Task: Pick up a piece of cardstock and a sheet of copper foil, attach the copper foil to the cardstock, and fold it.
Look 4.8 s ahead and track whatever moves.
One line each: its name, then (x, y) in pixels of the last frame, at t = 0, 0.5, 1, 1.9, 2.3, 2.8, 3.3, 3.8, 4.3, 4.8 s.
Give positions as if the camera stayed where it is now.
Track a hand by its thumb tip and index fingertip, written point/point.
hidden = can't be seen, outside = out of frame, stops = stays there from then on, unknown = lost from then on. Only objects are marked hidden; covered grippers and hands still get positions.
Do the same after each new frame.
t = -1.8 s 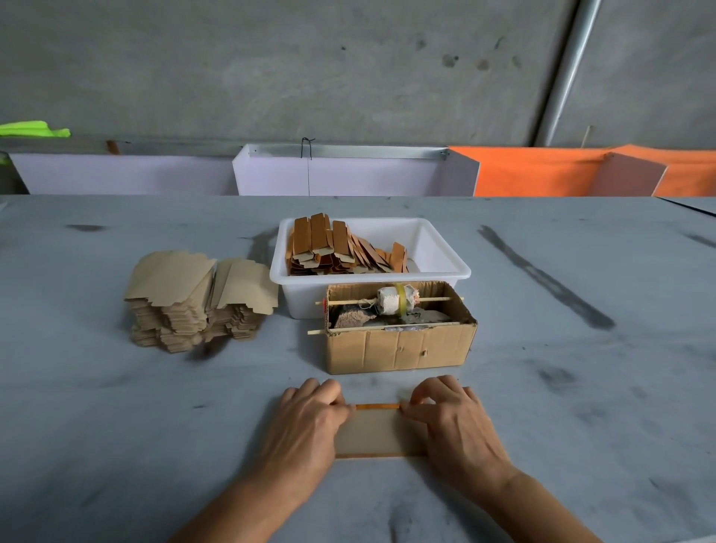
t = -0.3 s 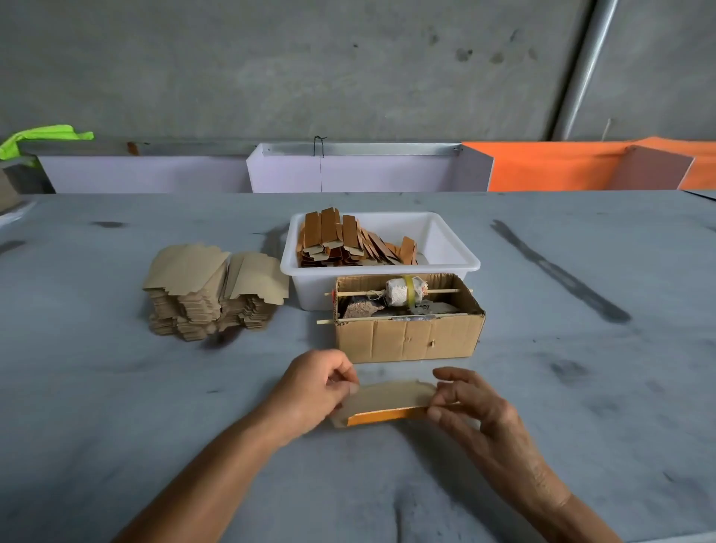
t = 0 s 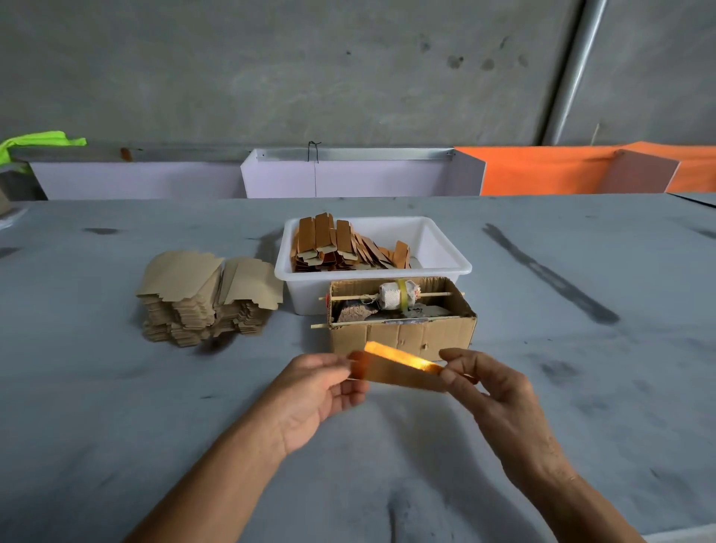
copper foil cardstock blank: (399, 368) (395, 343) (395, 338) (395, 346) (387, 353) (386, 360) (392, 380) (391, 378) (396, 376) (406, 400)
left hand: (353, 366)/(365, 364) (363, 338)/(364, 343) (368, 340)/(370, 341) (372, 367)/(374, 362) (369, 374)/(365, 364) (379, 377)/(371, 365) (388, 395)/(370, 380) (374, 385)/(379, 395) (370, 386)/(376, 386) (380, 422)/(406, 392)
right hand: (438, 374)/(437, 386) (457, 339)/(462, 329) (437, 346)/(428, 352) (439, 364)/(435, 366) (428, 369)/(435, 374) (410, 380)/(448, 351) (391, 399)/(405, 384) (418, 391)/(411, 393) (431, 380)/(423, 384) (426, 393)/(419, 391)

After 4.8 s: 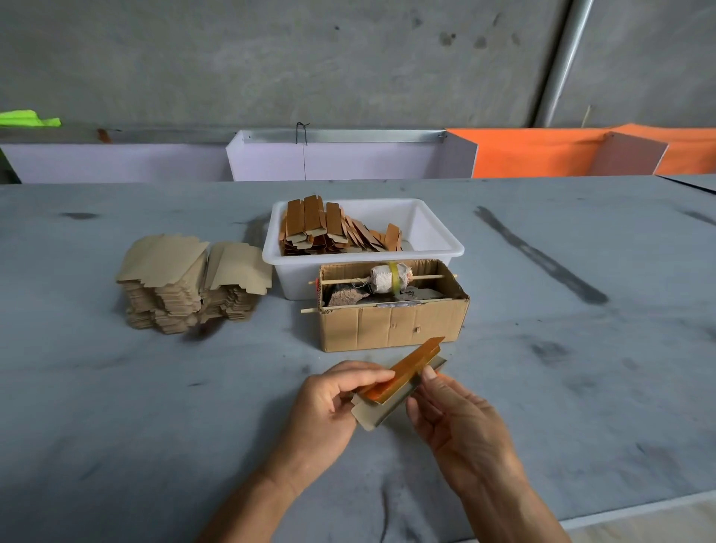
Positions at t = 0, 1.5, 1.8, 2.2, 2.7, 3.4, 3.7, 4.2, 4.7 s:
copper foil cardstock blank: (398, 383) (393, 375) (389, 378) (386, 349) (375, 334) stops
left hand: (372, 405)/(398, 374) (384, 400)/(388, 362) (374, 395)/(379, 358) (389, 368)/(381, 362) (364, 338)/(365, 344) stops
right hand: (418, 375)/(411, 373) (396, 376)/(400, 377) (401, 369)/(404, 385) (401, 349)/(408, 361) (408, 337)/(394, 352) (401, 284)/(416, 282) (393, 289)/(413, 280) stops

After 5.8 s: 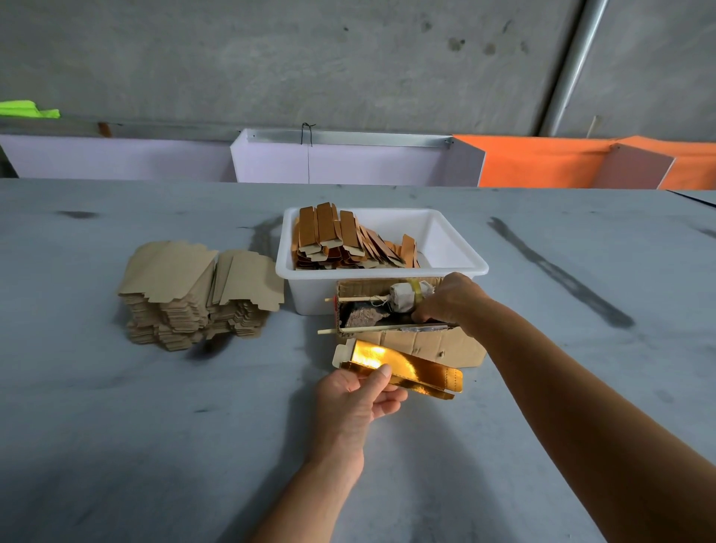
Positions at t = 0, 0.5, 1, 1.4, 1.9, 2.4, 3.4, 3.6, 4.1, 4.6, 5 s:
copper foil cardstock blank: (399, 369) (399, 369) (399, 370) (399, 370) (401, 363) (406, 355) stops
left hand: (387, 364)/(389, 373) (386, 364)/(387, 373) (388, 365)/(388, 374) (389, 366)/(389, 373) (391, 364)/(392, 368) (394, 354)/(395, 356) stops
right hand: (407, 314)/(429, 297) (408, 307)/(430, 297) (410, 306)/(435, 296) (412, 306)/(434, 297) (426, 311)/(435, 294) (429, 298)/(430, 297) (430, 328)/(427, 332) (426, 335)/(423, 341) (427, 343)/(427, 362) (427, 347)/(427, 366) (430, 351)/(428, 369)

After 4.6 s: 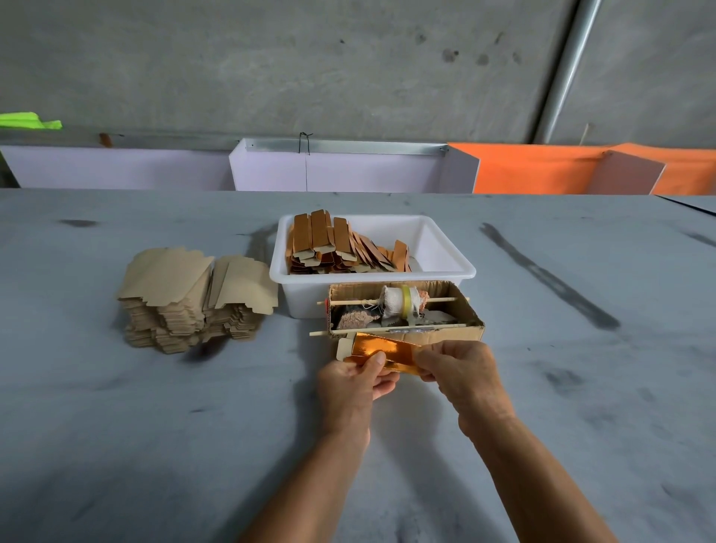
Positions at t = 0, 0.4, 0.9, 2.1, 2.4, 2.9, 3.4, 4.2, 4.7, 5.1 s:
left hand: (379, 354)/(379, 357) (382, 355)/(381, 359) (384, 357)/(387, 361) (391, 366)/(387, 367) (391, 366)/(384, 366) (395, 365)/(382, 364) (390, 366)/(378, 364) (391, 356)/(382, 357) (393, 356)/(382, 353) (396, 360)/(393, 358)
right hand: (414, 348)/(413, 366) (417, 352)/(415, 368) (419, 364)/(417, 376) (397, 381)/(397, 394) (396, 381)/(396, 393) (396, 381)/(394, 393) (391, 378)/(394, 395) (394, 369)/(394, 386) (397, 369)/(401, 382) (399, 377)/(392, 370)

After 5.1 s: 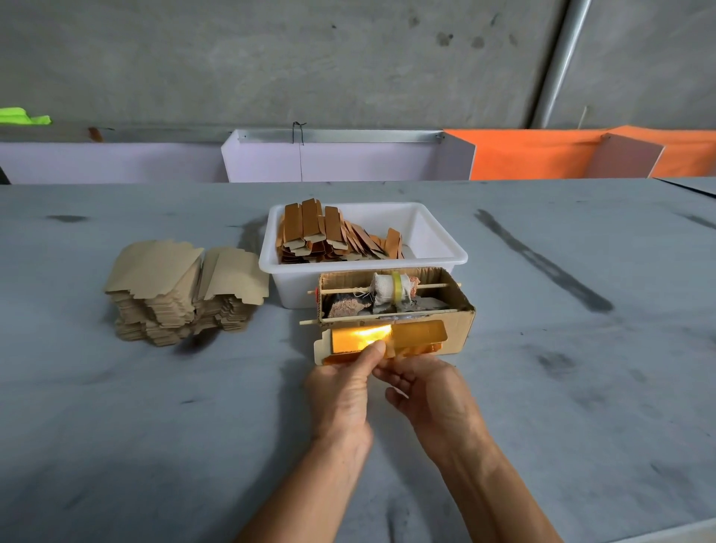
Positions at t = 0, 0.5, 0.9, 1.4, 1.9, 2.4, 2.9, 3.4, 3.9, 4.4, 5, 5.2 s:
copper foil cardstock blank: (383, 339) (401, 345) (398, 338) (399, 346) (389, 339) (366, 302) (342, 279) (392, 308) (402, 308) (389, 301) (347, 288) (316, 252)
left hand: (386, 346)/(382, 345) (388, 345)/(387, 352) (375, 344)/(369, 348) (358, 347)/(362, 354) (348, 355)/(349, 351) (338, 339)/(338, 337) (364, 319)/(336, 302) (381, 354)/(367, 320) (389, 353)/(380, 326) (376, 348)/(361, 321) (335, 323)/(331, 315) (313, 290)/(308, 286)
right hand: (389, 363)/(381, 356) (395, 341)/(402, 344) (396, 344)/(402, 346) (406, 349)/(412, 351) (428, 330)/(411, 338) (361, 330)/(357, 338) (345, 299)/(344, 306) (391, 309)/(378, 281) (407, 312)/(391, 279) (386, 325)/(369, 287) (345, 289)/(343, 297) (310, 284)/(313, 285)

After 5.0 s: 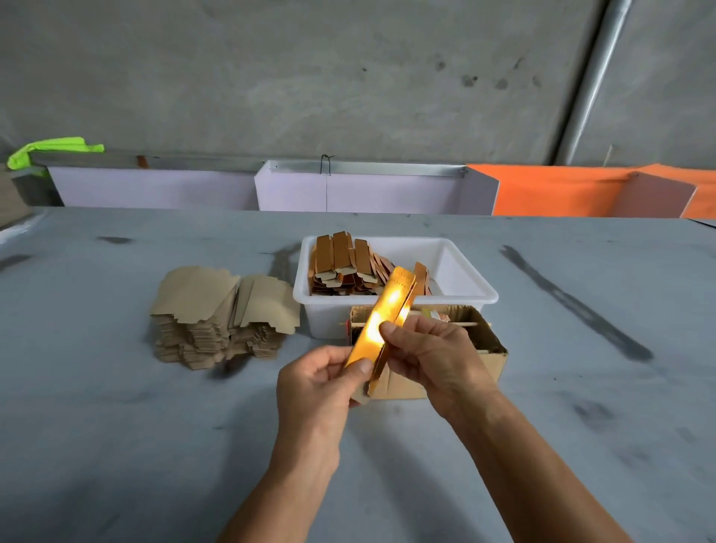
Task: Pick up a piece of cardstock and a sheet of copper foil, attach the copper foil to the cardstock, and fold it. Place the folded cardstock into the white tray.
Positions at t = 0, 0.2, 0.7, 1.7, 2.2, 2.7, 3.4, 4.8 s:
copper foil cardstock blank: (381, 325) (352, 288) (380, 246) (395, 274) stops
copper foil cardstock blank: hidden (268, 300) (268, 300) (261, 296) (263, 296) (281, 283) (404, 405) (412, 465)
left hand: (369, 359)/(366, 351) (347, 325)/(344, 320) (338, 286)/(325, 273) (240, 333)/(232, 320) (223, 339)/(210, 327) (239, 322)/(209, 311) (363, 375)/(366, 361) (383, 475)/(375, 496)
right hand: (379, 325)/(377, 333) (345, 318)/(349, 320) (377, 251)/(381, 248) (252, 318)/(263, 309) (258, 321)/(260, 325) (298, 270)/(296, 278) (436, 386)/(436, 388) (441, 473)/(448, 476)

